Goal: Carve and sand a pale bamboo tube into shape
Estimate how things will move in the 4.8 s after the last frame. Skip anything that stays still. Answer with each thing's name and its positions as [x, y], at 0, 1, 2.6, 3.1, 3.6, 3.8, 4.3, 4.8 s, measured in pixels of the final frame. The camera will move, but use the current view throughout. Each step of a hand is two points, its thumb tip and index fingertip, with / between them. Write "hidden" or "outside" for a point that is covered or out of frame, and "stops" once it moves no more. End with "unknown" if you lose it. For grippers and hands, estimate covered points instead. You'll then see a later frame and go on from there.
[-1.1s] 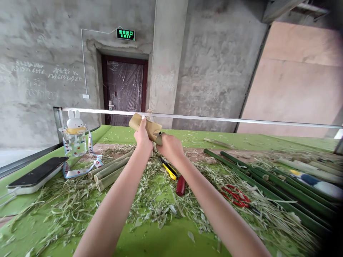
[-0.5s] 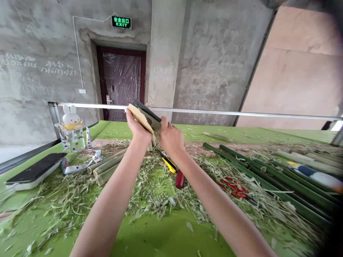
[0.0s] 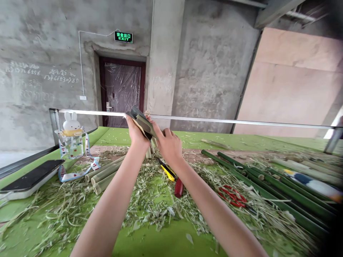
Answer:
pale bamboo tube: [147, 126] [151, 133] [152, 142] [170, 149] [173, 174] [170, 182] [169, 178] [168, 177]
tan and black sandpaper sheet: [140, 123] [138, 123] [141, 122] [155, 138] [168, 152] [163, 154] [158, 167] [157, 166]
left hand: [132, 111]/[145, 113] [148, 123]/[144, 125] [152, 126]/[148, 121] unknown
right hand: [161, 138]/[154, 123] [157, 141]/[158, 137] [147, 154]/[147, 152] [174, 161]/[175, 155] [165, 191]/[170, 185] [162, 202]/[165, 196] [171, 187]/[171, 181] [167, 188]/[168, 181]

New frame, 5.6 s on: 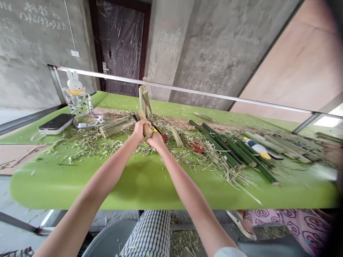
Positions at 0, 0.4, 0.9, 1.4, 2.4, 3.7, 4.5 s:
pale bamboo tube: [147, 131] [147, 132] [143, 131] [142, 129] [156, 125] [176, 130] [177, 132]
tan and black sandpaper sheet: [143, 122] [140, 119] [134, 120] [134, 111] [154, 127] [167, 136] [167, 136]
left hand: [149, 123]/[147, 122] [146, 116]/[143, 118] [142, 121]/[139, 121] [144, 113]/[140, 114] [160, 136]/[157, 133] [162, 142]/[161, 135] [161, 144]/[162, 140]
right hand: [147, 142]/[148, 140] [142, 141]/[145, 139] [144, 146]/[147, 143] [138, 144]/[139, 142] [163, 124]/[164, 115] [190, 117]/[188, 122] [194, 119]/[189, 124]

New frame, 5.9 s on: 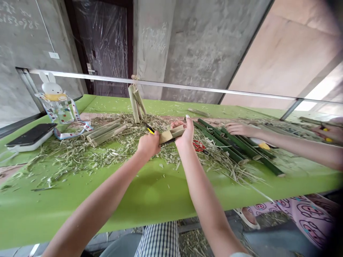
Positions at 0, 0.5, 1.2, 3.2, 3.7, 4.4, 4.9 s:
pale bamboo tube: [174, 133] [175, 132] [176, 137] [184, 132] [184, 133] [180, 133] [179, 134]
tan and black sandpaper sheet: [166, 138] [167, 139] [169, 144] [124, 135] [124, 135] [128, 137] [141, 129]
left hand: [159, 146]/[157, 138] [162, 151]/[161, 146] [163, 155]/[164, 149] unknown
right hand: [189, 115]/[185, 124] [185, 114]/[186, 123] [183, 117]/[184, 126] [204, 117]/[202, 126] [204, 117]/[203, 126] [197, 121]/[197, 126] [196, 124]/[196, 128]

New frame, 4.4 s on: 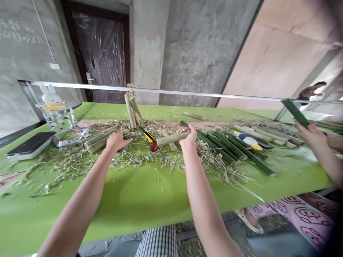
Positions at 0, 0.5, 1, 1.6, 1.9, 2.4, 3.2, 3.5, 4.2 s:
pale bamboo tube: [173, 138] [172, 139] [166, 139] [162, 140] [163, 139] [163, 137] [154, 128] [152, 129] [148, 134]
tan and black sandpaper sheet: [123, 143] [135, 135] [145, 149] [148, 145] [147, 144] [146, 142] [141, 137] [139, 138] [125, 143]
left hand: [131, 140]/[123, 138] [130, 131]/[131, 124] [143, 141]/[144, 139] [150, 153]/[146, 142] [146, 149]/[147, 143] [147, 147]/[147, 139] [142, 141]/[140, 135] [140, 142]/[139, 134] [135, 142]/[137, 136]
right hand: [188, 126]/[189, 131] [188, 129]/[188, 132] [180, 130]/[180, 133] [177, 130]/[176, 133] [175, 128]/[176, 132] [174, 124]/[174, 128] [158, 127]/[160, 128] [156, 128]/[158, 128] [157, 127]/[155, 129]

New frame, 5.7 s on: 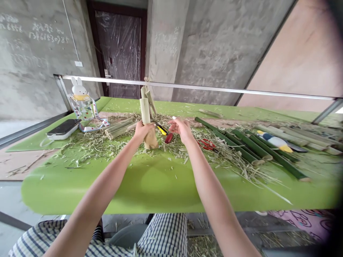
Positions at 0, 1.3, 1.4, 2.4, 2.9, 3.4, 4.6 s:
pale bamboo tube: [145, 116] [153, 126] [153, 126] [156, 126] [157, 125] [154, 127] [148, 127]
tan and black sandpaper sheet: [151, 137] [153, 135] [153, 135] [156, 135] [160, 131] [155, 124] [137, 122]
left hand: [155, 126]/[150, 122] [162, 133]/[157, 129] [161, 133]/[157, 129] [162, 137]/[155, 127] [162, 138]/[150, 117] [162, 129]/[146, 108] [138, 115]/[136, 108]
right hand: [174, 118]/[169, 123] [156, 136]/[156, 129] [157, 136]/[158, 125] [161, 135]/[157, 117] [163, 135]/[158, 118] [162, 127]/[157, 117] [153, 135]/[154, 129]

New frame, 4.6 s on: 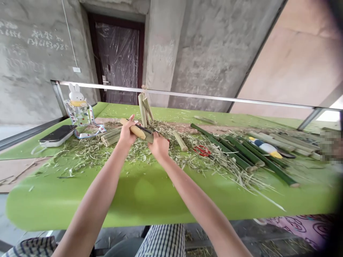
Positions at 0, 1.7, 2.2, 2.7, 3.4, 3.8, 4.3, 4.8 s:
pale bamboo tube: [146, 134] [148, 133] [144, 134] [148, 133] [148, 132] [151, 130] [156, 129] [148, 131]
tan and black sandpaper sheet: [135, 129] [142, 128] [138, 132] [138, 126] [141, 126] [147, 124] [153, 121] [143, 124]
left hand: [136, 122]/[134, 115] [142, 120]/[138, 124] [140, 125]/[138, 125] [142, 131]/[137, 124] [142, 128]/[140, 124] [143, 125]/[144, 124] [150, 128]/[150, 124] [149, 126]/[151, 128]
right hand: [151, 142]/[152, 136] [152, 145]/[154, 141] [153, 144]/[155, 140] [155, 144]/[157, 141] [150, 142]/[144, 128] [154, 141]/[149, 128] [154, 139]/[153, 126] [150, 144]/[145, 133]

